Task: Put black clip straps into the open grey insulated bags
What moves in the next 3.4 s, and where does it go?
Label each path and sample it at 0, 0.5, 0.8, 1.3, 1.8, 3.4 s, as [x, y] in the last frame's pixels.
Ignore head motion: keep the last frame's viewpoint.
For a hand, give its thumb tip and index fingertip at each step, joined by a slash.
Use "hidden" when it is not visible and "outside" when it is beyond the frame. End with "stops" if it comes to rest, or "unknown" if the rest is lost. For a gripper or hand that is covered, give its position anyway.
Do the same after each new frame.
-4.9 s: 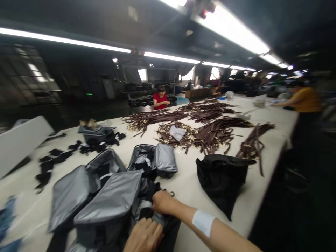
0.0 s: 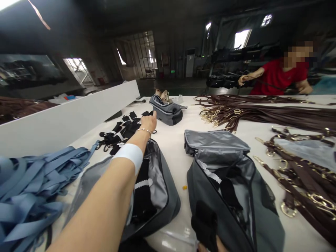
left hand: [152, 120]/[154, 113] [161, 119]/[165, 111] [163, 119]/[168, 112] [162, 121]/[166, 118] [164, 127]/[163, 122] [170, 145]/[166, 132]

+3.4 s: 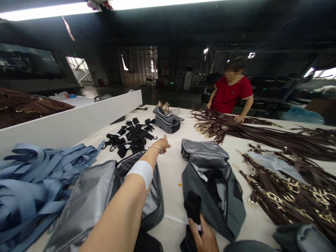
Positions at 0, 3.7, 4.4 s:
left hand: [171, 150]/[167, 139] outside/[173, 239] unknown
right hand: [192, 225]/[192, 216] outside outside/[112, 238]

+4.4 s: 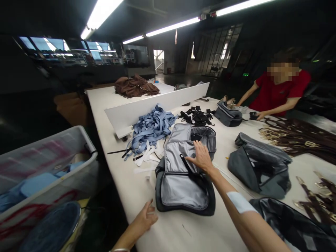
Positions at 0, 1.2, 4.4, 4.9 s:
grey insulated bag: [192, 140] [227, 169] [220, 149] [226, 155]
grey insulated bag: [184, 185] [215, 183] hidden hidden
folded black clip strap: hidden [172, 141] hidden [184, 125]
left hand: [156, 215]/[152, 201] [162, 155]/[167, 151] unknown
right hand: [189, 158]/[196, 145] [217, 161]/[222, 156] [211, 141]/[215, 141] [213, 126]/[219, 130]

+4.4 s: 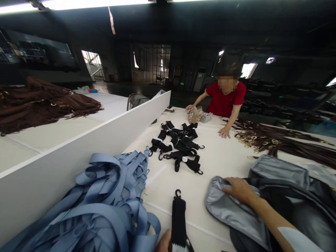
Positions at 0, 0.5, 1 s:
grey insulated bag: [255, 209] [269, 218] [269, 218]
pile of black clip straps: [178, 143] [178, 143] [177, 157]
right hand: [222, 186]/[222, 179] [218, 161]/[220, 160] [207, 159]/[213, 156]

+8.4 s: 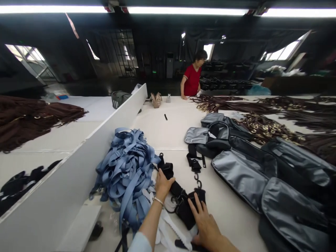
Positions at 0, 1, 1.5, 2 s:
folded black clip strap: hidden [169, 171] [177, 191] [151, 223]
small bunch of black clip straps: [190, 206] [186, 159] [181, 181] [169, 242]
right hand: [200, 242]/[189, 199] [184, 162]/[188, 152] unknown

